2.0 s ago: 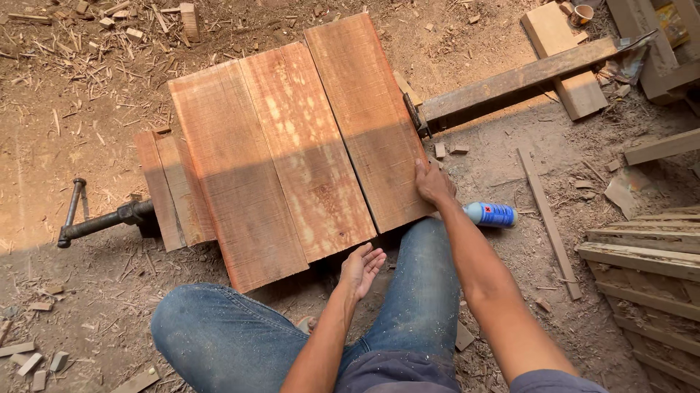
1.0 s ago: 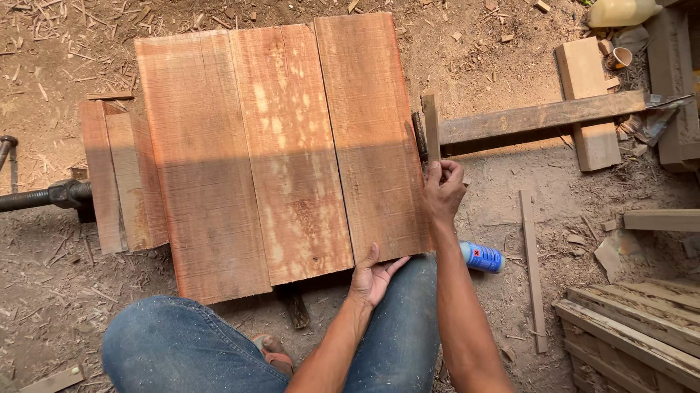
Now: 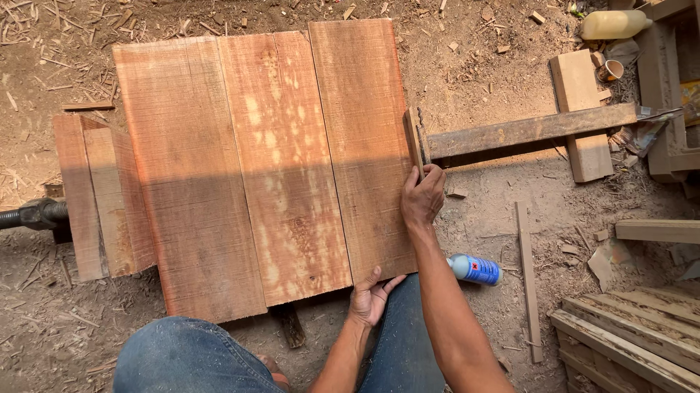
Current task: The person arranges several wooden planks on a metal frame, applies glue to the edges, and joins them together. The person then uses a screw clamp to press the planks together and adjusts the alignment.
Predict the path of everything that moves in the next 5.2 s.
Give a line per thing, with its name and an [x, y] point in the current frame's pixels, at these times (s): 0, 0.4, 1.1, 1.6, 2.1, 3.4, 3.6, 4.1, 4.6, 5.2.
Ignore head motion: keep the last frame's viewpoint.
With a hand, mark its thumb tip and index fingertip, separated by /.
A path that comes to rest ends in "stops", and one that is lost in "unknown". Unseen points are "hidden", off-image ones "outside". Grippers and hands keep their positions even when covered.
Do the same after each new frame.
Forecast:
metal clamp screw with handle: [11, 219] [11, 219] [11, 219] [11, 219] [31, 203] [30, 208] [17, 214] [6, 216] outside outside
left hand: [377, 262]/[387, 253] [365, 261]/[373, 263] [357, 269]/[365, 268] outside outside outside outside [38, 201]/[26, 194] unknown
right hand: [415, 164]/[424, 167] [416, 161]/[425, 171] [417, 165]/[422, 177] [418, 163]/[430, 172] [422, 160]/[438, 164] [425, 163]/[437, 167] [424, 162]/[435, 167] [423, 163]/[428, 173] [419, 165]/[424, 175] [416, 160]/[413, 184]

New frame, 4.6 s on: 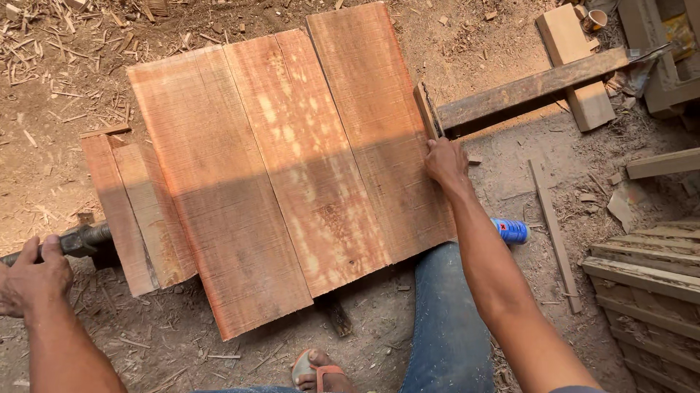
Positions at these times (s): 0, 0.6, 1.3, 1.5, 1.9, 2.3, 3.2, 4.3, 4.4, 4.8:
metal clamp screw with handle: [26, 254] [12, 259] [21, 257] stops
right hand: [430, 138]/[435, 148] [425, 135]/[425, 160] [425, 137]/[422, 149] [423, 135]/[421, 146] [422, 140]/[420, 147] [422, 143]/[422, 143] [420, 154]/[420, 168] [469, 242]/[476, 239] [469, 232]/[477, 229] [438, 156]/[449, 158]

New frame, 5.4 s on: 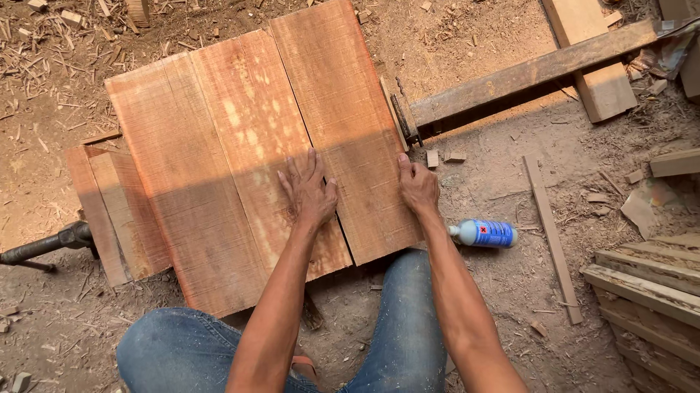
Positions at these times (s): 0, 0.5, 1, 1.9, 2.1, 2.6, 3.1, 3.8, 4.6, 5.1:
wooden plank with pale blotches: [270, 156] [270, 156] [270, 156] [276, 158] [275, 158] [278, 162] [274, 156] [243, 156] [232, 174] [231, 179]
wooden plank with red edge: [189, 183] [189, 183] [189, 183] [189, 183] [189, 183] [189, 183] [189, 183] [189, 183] [177, 191] [134, 210]
left hand: [337, 178]/[318, 145] [336, 180]/[318, 146] [334, 181]/[316, 149] [264, 269]/[285, 262] [264, 269]/[283, 262] [266, 271]/[283, 261] [266, 272]/[287, 260] [283, 261]/[306, 255] [200, 289]/[236, 279] [190, 305]/[227, 289]
right hand: [400, 149]/[405, 178] [400, 150]/[404, 177] [405, 159]/[411, 169] [315, 254]/[315, 248] [315, 254]/[311, 249] [315, 257]/[309, 253] [312, 262]/[317, 251] [284, 293]/[304, 282] [267, 301]/[286, 265] [267, 307]/[286, 267]

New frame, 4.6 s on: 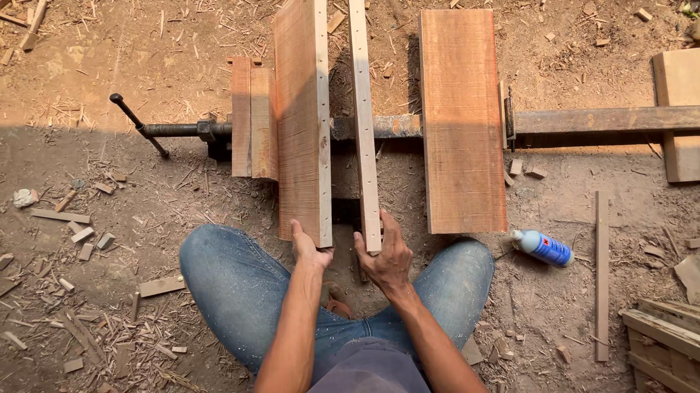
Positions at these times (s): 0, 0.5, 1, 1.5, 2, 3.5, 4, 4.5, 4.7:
wooden plank with pale blotches: [364, 120] [363, 124] [363, 135] stops
wooden plank with red edge: [303, 122] [272, 124] [269, 131] stops
pair of short wooden blocks: [254, 119] [254, 119] [254, 119] [250, 108] [247, 115] [151, 223] [165, 235] stops
glue bottle with blue label: [545, 248] [545, 248] [545, 248] [545, 248] [545, 248] [545, 248] [547, 250] [560, 261] [571, 296]
left hand: [287, 212]/[313, 217] [276, 223]/[305, 222] [319, 254]/[335, 252] [273, 143]/[221, 130] [252, 151]/[262, 142] [153, 251]/[169, 236] [177, 252]/[174, 249] [190, 261]/[170, 248] [332, 258]/[331, 251]
right hand: [355, 236]/[384, 210] [354, 241]/[386, 210] [417, 255]/[441, 232] [472, 256]/[495, 247] [469, 248]/[489, 241] [477, 264]/[482, 259] [533, 267]/[555, 247] [540, 269]/[571, 254] [537, 288]/[575, 277]

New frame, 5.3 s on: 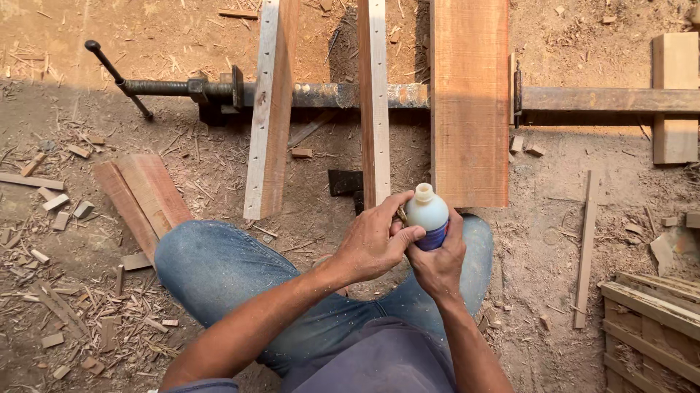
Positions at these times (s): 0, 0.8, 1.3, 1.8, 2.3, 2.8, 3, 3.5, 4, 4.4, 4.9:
glue bottle with blue label: [427, 218] [435, 212] [417, 215] [416, 210] [411, 143] [419, 64] [419, 33] outside outside outside outside
small yellow nozzle cap: [401, 216] [326, 158] [279, 121] [282, 121] [269, 127] [239, 131] [235, 132] [228, 142] [236, 163] [243, 167] [215, 151]
left hand: [422, 235]/[412, 192] [386, 214]/[369, 144] [285, 137]/[259, 96] [285, 133]/[252, 93] [274, 139]/[243, 102] [245, 136]/[238, 128] [243, 137]/[239, 137] [235, 146]/[229, 140] [241, 170]/[233, 160] [248, 173]/[241, 165] [224, 156]/[222, 151]
right hand: [403, 232]/[439, 203] [402, 226]/[446, 201] [416, 237]/[431, 190] [419, 232]/[427, 187] [418, 169]/[423, 120] [424, 96]/[430, 43] [423, 68]/[431, 13] [406, 2]/outside outside outside outside

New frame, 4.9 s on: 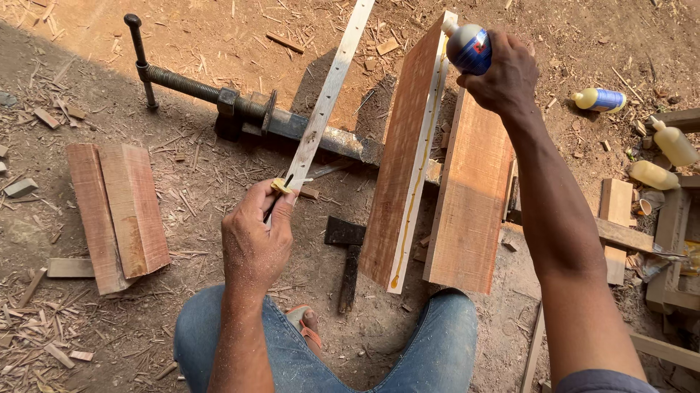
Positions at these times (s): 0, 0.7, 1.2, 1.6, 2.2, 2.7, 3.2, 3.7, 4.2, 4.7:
glue bottle with blue label: [470, 48] [457, 129] [452, 185] [440, 230] [435, 243] [456, 219] [358, 220] [348, 204] [386, 105] [412, 31]
small yellow nozzle cap: [280, 187] [270, 169] [263, 161] [267, 155] [263, 146] [261, 141] [191, 147] [183, 154] [197, 154] [230, 157]
left hand: [290, 195]/[285, 188] [280, 175]/[278, 173] [272, 168]/[271, 165] [276, 163]/[274, 160] [275, 153]/[272, 150] [271, 144]/[268, 143] [205, 144]/[219, 139] [191, 152]/[210, 147] [206, 153]/[224, 149] [240, 155]/[257, 152]
right hand: [459, 80]/[487, 41] [450, 157]/[470, 116] [446, 209]/[462, 169] [435, 253]/[451, 211] [437, 266]/[446, 224] [434, 246]/[463, 202] [364, 248]/[364, 193] [356, 231]/[349, 176] [388, 140]/[393, 86] [413, 69]/[425, 16]

